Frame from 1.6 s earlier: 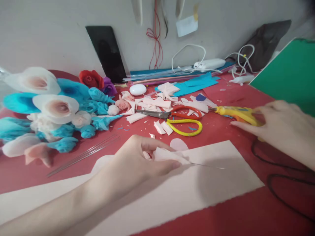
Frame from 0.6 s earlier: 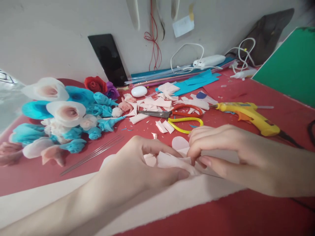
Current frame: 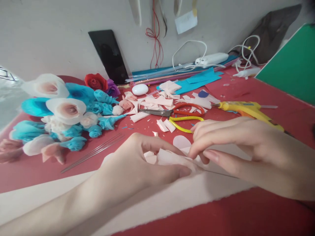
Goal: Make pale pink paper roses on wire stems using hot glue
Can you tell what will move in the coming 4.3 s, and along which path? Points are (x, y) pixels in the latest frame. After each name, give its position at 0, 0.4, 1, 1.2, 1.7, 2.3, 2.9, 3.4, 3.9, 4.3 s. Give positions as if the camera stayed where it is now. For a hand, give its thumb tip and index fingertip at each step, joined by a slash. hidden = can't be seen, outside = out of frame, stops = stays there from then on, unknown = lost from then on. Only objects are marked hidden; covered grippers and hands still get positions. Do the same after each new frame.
pale pink paper rose on wire stem: (175, 159) (174, 157) (172, 155) (173, 155) (170, 149) (168, 152) (166, 150) (164, 148) (169, 150) (170, 154)
left hand: (190, 166)/(186, 166) (185, 162)/(182, 162) (189, 162)/(189, 161) (189, 162)/(191, 160) (182, 154)/(186, 149) (184, 159)/(180, 152) (186, 154)/(182, 152) (186, 153)/(185, 148) (184, 153)/(178, 148) (183, 159)/(182, 154)
right hand: (204, 157)/(194, 164) (206, 157)/(194, 158) (215, 163)/(201, 176) (223, 157)/(208, 173) (218, 155)/(208, 152) (225, 170)/(216, 171) (219, 170)/(219, 169) unknown

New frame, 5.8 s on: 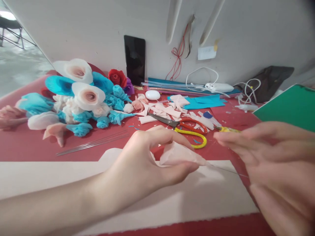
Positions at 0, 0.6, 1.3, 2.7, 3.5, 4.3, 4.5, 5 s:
pale pink paper rose on wire stem: (181, 155) (181, 156) (178, 142) (164, 129) (171, 142) (182, 160) (181, 158) (181, 156)
left hand: (193, 162)/(193, 155) (188, 164)/(191, 164) (190, 154)/(181, 154) (167, 137)/(171, 140) (167, 139)/(181, 146) (172, 161)/(189, 169) (174, 157)/(191, 162) (170, 153)/(187, 157)
right hand: (266, 180)/(273, 164) (207, 165)/(196, 163) (214, 146)/(214, 154) (199, 188)/(207, 223) (209, 141)/(209, 135) (199, 177)/(204, 194) (202, 176)/(202, 192) (198, 176)/(201, 199)

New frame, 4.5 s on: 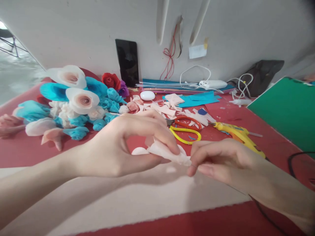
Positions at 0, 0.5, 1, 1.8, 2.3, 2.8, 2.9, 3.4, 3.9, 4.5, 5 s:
pale pink paper rose on wire stem: (169, 153) (169, 150) (167, 147) (168, 147) (167, 140) (136, 98) (131, 91) (144, 157) (126, 174) stops
left hand: (164, 152)/(178, 155) (160, 149)/(174, 152) (163, 149)/(174, 150) (172, 157)/(178, 146) (177, 150)/(177, 137) (144, 104)/(144, 105) (137, 96)/(135, 102) (141, 165)/(157, 165) (180, 140)/(179, 143) (193, 128)/(194, 132) (191, 124)/(191, 130)
right hand: (192, 168)/(190, 183) (187, 169)/(189, 189) (192, 161)/(182, 162) (189, 166)/(194, 186) (192, 164)/(196, 185) (199, 153)/(202, 171) (202, 151)/(207, 169) (198, 121)/(194, 134) (199, 128)/(192, 136) (199, 129)/(187, 122) (208, 119)/(197, 129)

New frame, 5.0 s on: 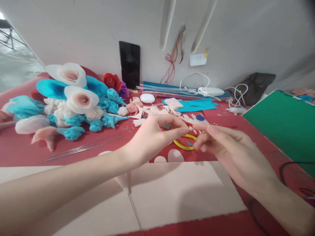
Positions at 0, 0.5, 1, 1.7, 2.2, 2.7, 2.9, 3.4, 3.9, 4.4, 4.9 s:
left hand: (191, 130)/(191, 137) (191, 136)/(195, 137) (188, 136)/(185, 134) (190, 133)/(188, 137) (190, 130)/(186, 139) (186, 123)/(183, 132) (189, 124)/(185, 130) (199, 139)/(195, 144) (195, 140)/(194, 144) (191, 123)/(189, 131) (196, 138)/(199, 148)
right hand: (208, 127)/(197, 136) (209, 124)/(196, 125) (212, 129)/(200, 131) (213, 128)/(199, 134) (211, 126)/(198, 131) (215, 127)/(200, 132) (219, 123)/(203, 129) (209, 126)/(208, 129) (207, 129)/(202, 127) (207, 128)/(203, 127) (207, 128)/(202, 125)

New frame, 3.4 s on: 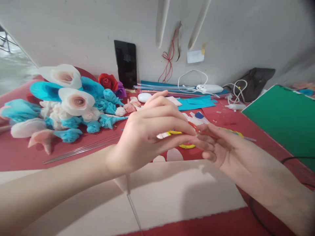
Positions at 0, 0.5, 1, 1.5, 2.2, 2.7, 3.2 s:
left hand: (196, 138)/(191, 142) (191, 138)/(191, 143) (188, 121)/(186, 130) (193, 137)/(196, 147) (192, 135)/(191, 144) (184, 132)/(181, 140) (191, 128)/(189, 135)
right hand: (207, 124)/(205, 127) (204, 127)/(200, 125) (204, 126)/(200, 125) (205, 126)/(199, 123) (209, 125)/(207, 126) (206, 127)/(198, 132) (216, 123)/(202, 126)

